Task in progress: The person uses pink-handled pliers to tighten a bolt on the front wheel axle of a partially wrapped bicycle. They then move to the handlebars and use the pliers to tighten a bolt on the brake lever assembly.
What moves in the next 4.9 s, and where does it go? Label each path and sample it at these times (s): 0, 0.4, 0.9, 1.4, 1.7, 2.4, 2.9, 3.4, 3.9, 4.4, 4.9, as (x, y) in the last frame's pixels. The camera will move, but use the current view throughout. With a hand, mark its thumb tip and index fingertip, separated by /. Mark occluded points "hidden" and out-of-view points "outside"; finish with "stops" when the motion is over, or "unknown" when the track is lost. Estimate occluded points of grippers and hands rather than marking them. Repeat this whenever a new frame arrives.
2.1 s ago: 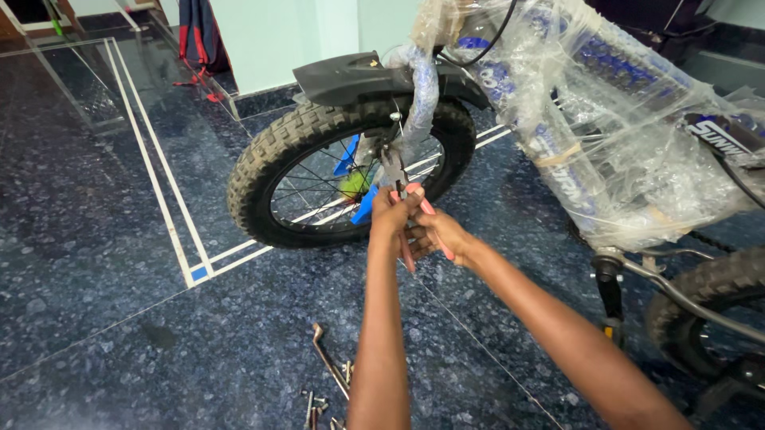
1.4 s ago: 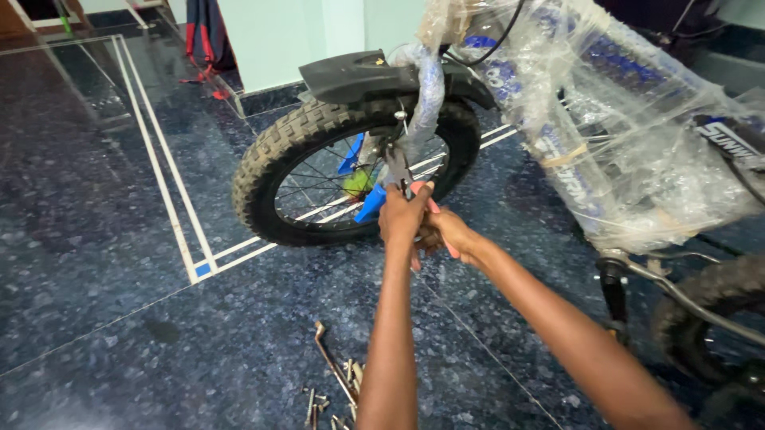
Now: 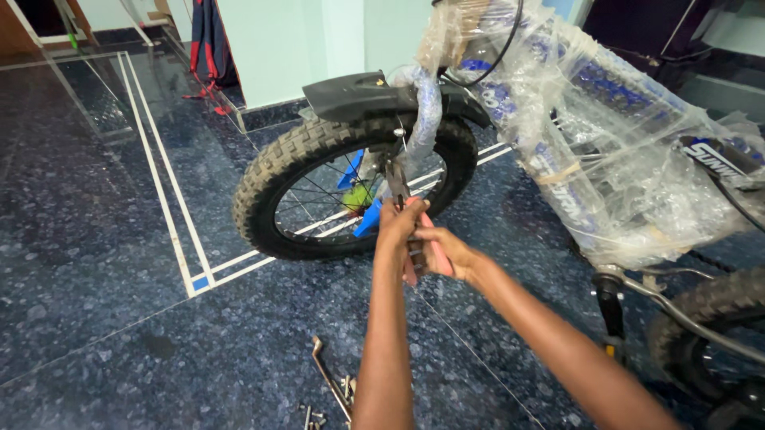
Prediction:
pink-handled pliers: (410, 216) (408, 220) (412, 218) (410, 217) (414, 217) (413, 216) (410, 228) (408, 247) (395, 243) (390, 242) (391, 235)
left hand: (424, 202)/(412, 200) (420, 206)/(409, 202) (423, 206)/(414, 205) (429, 204)/(398, 206) (434, 203)/(401, 208) (429, 203)/(397, 206) (426, 212)/(401, 211) (423, 228)/(410, 234) (412, 228)/(390, 243) (394, 234)/(385, 232) (390, 229)/(385, 227)
right hand: (415, 230)/(399, 225) (405, 235)/(398, 217) (415, 236)/(409, 229) (413, 230)/(400, 228) (423, 229)/(409, 225) (422, 231)/(406, 239) (411, 245)/(400, 249) (411, 259)/(399, 263) (397, 258)/(382, 250) (387, 258)/(376, 245) (392, 256)/(381, 237)

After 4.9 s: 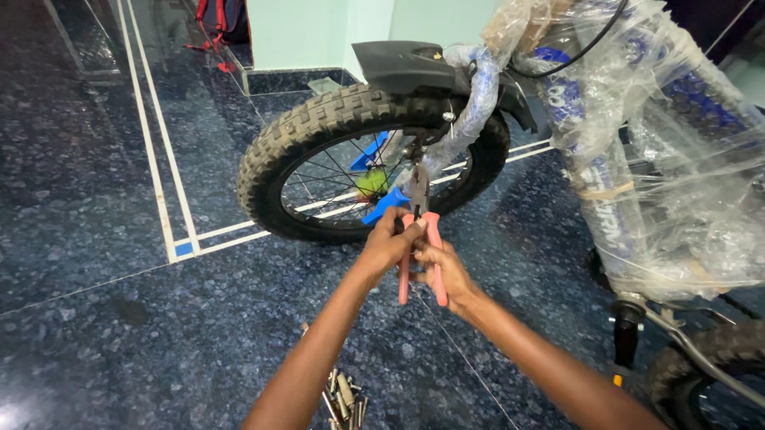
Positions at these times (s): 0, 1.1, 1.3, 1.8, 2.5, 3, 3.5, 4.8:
pink-handled pliers: (420, 229) (429, 223) (431, 220) (432, 219) (431, 220) (429, 220) (435, 222) (427, 223)
left hand: (421, 223)/(411, 219) (421, 205)/(423, 212) (428, 193)/(433, 207) (446, 196)/(441, 210) (456, 207)/(446, 215) (447, 206)/(438, 216) (455, 200)/(440, 209) (441, 204)/(434, 206)
right hand: (419, 253)/(405, 230) (430, 235)/(416, 224) (431, 226)/(417, 221) (432, 226)/(417, 209) (435, 231)/(421, 226) (425, 239)/(413, 246) (433, 237)/(425, 248) (429, 243)/(427, 232)

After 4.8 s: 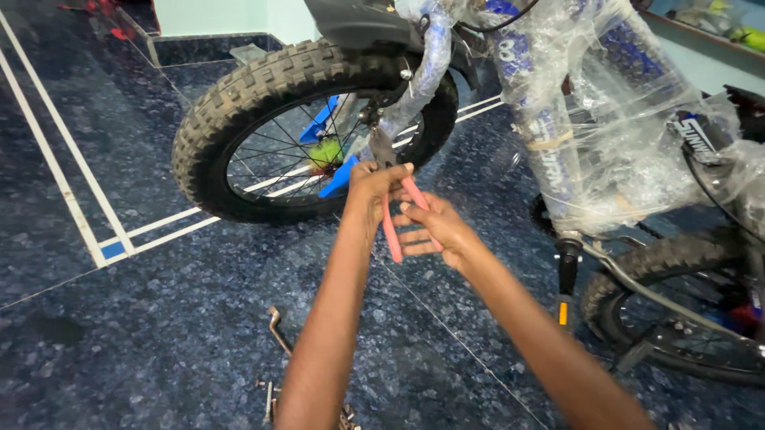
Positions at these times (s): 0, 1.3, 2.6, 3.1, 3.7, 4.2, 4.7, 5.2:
left hand: (408, 167)/(400, 169) (401, 165)/(397, 169) (398, 161)/(389, 155) (397, 162)/(389, 158) (398, 161)/(389, 158) (399, 158)/(395, 158) (398, 160)/(396, 158) (400, 159)/(403, 158)
right hand: (403, 206)/(397, 196) (389, 232)/(412, 175) (397, 202)/(413, 164) (398, 204)/(414, 165) (400, 204)/(414, 166) (387, 212)/(413, 162) (380, 229)/(414, 163) (391, 226)/(417, 157)

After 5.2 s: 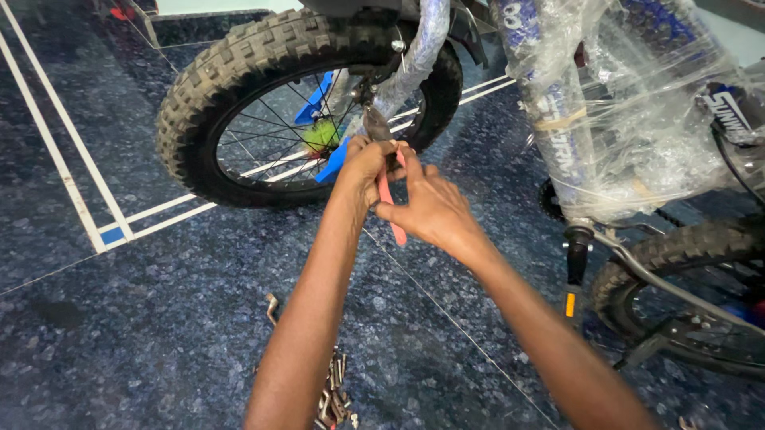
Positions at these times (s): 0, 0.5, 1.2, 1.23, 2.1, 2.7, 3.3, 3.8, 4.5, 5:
pink-handled pliers: (391, 167) (392, 166) (395, 165) (397, 165) (397, 169) (387, 178) (467, 132) outside outside outside
left hand: (394, 142)/(397, 140) (394, 143)/(397, 144) (399, 140)/(380, 136) (399, 141)/(380, 137) (407, 144)/(373, 139) (385, 138)/(360, 142) (456, 120)/(440, 75) (567, 35)/(561, 20) outside outside
right hand: (379, 213)/(409, 139) (381, 221)/(407, 143) (386, 195)/(400, 142) (389, 195)/(401, 145) (392, 192)/(393, 161) (394, 211)/(383, 182) (474, 175)/(452, 149) outside outside outside

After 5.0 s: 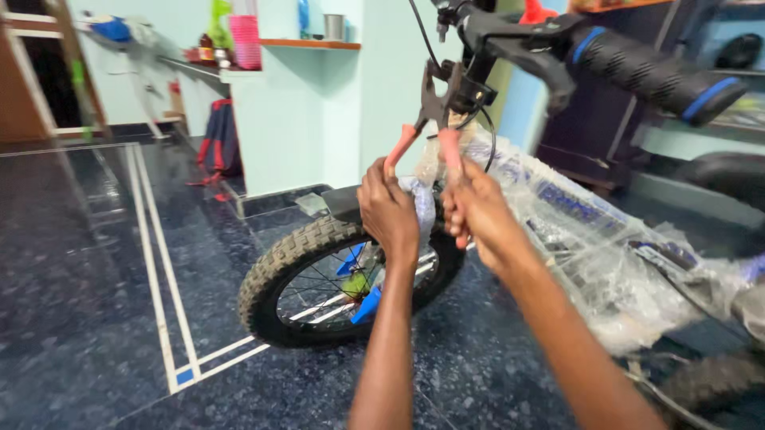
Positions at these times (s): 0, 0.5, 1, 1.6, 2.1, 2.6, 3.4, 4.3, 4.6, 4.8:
pink-handled pliers: (429, 139) (410, 114) (392, 91) (381, 89) (382, 87) (373, 86) (371, 85) (387, 89) (387, 91) (380, 90)
left hand: (390, 169)/(385, 159) (358, 143)/(355, 136) (320, 132)/(322, 113) (309, 128)/(313, 108) (331, 142)/(328, 115) (311, 132)/(314, 114) (306, 125)/(318, 110) (335, 131)/(349, 115) (333, 133)/(389, 117) (325, 127)/(380, 105)
right hand: (453, 179)/(441, 170) (440, 133)/(422, 133) (435, 111)/(413, 113) (430, 108)/(412, 111) (422, 101)/(403, 103) (414, 100)/(398, 100) (406, 97)/(389, 102) (416, 93)/(396, 103) stops

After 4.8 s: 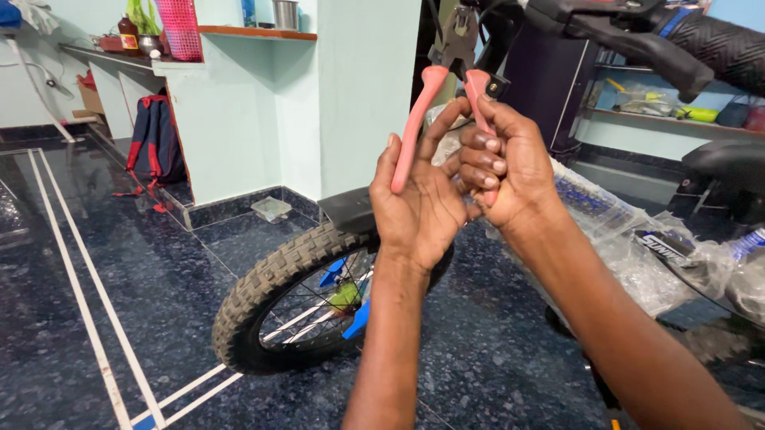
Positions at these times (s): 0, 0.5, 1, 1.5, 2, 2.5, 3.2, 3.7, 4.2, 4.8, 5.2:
pink-handled pliers: (455, 88) (470, 91) (485, 82) (482, 81) (483, 81) (435, 118) (444, 116) (394, 62) (390, 36) (399, 30) (402, 33)
left hand: (391, 135)/(461, 106) (433, 135)/(487, 117) (447, 120)/(497, 127) (457, 112)/(504, 108) (460, 111)/(498, 109) (468, 160)/(451, 108) (434, 160)/(452, 153) (329, 70)/(317, 72) (327, 22)/(308, 21) (329, 10)/(317, 5) (392, 23)/(365, 10)
right hand: (488, 94)/(470, 106) (486, 106)/(468, 113) (517, 101)/(498, 107) (516, 89)/(492, 101) (517, 88)/(492, 98) (468, 96)/(459, 86) (463, 99)/(441, 124) (416, 77)/(394, 84) (411, 52)/(389, 57) (424, 47)/(403, 51) (428, 43)/(402, 43)

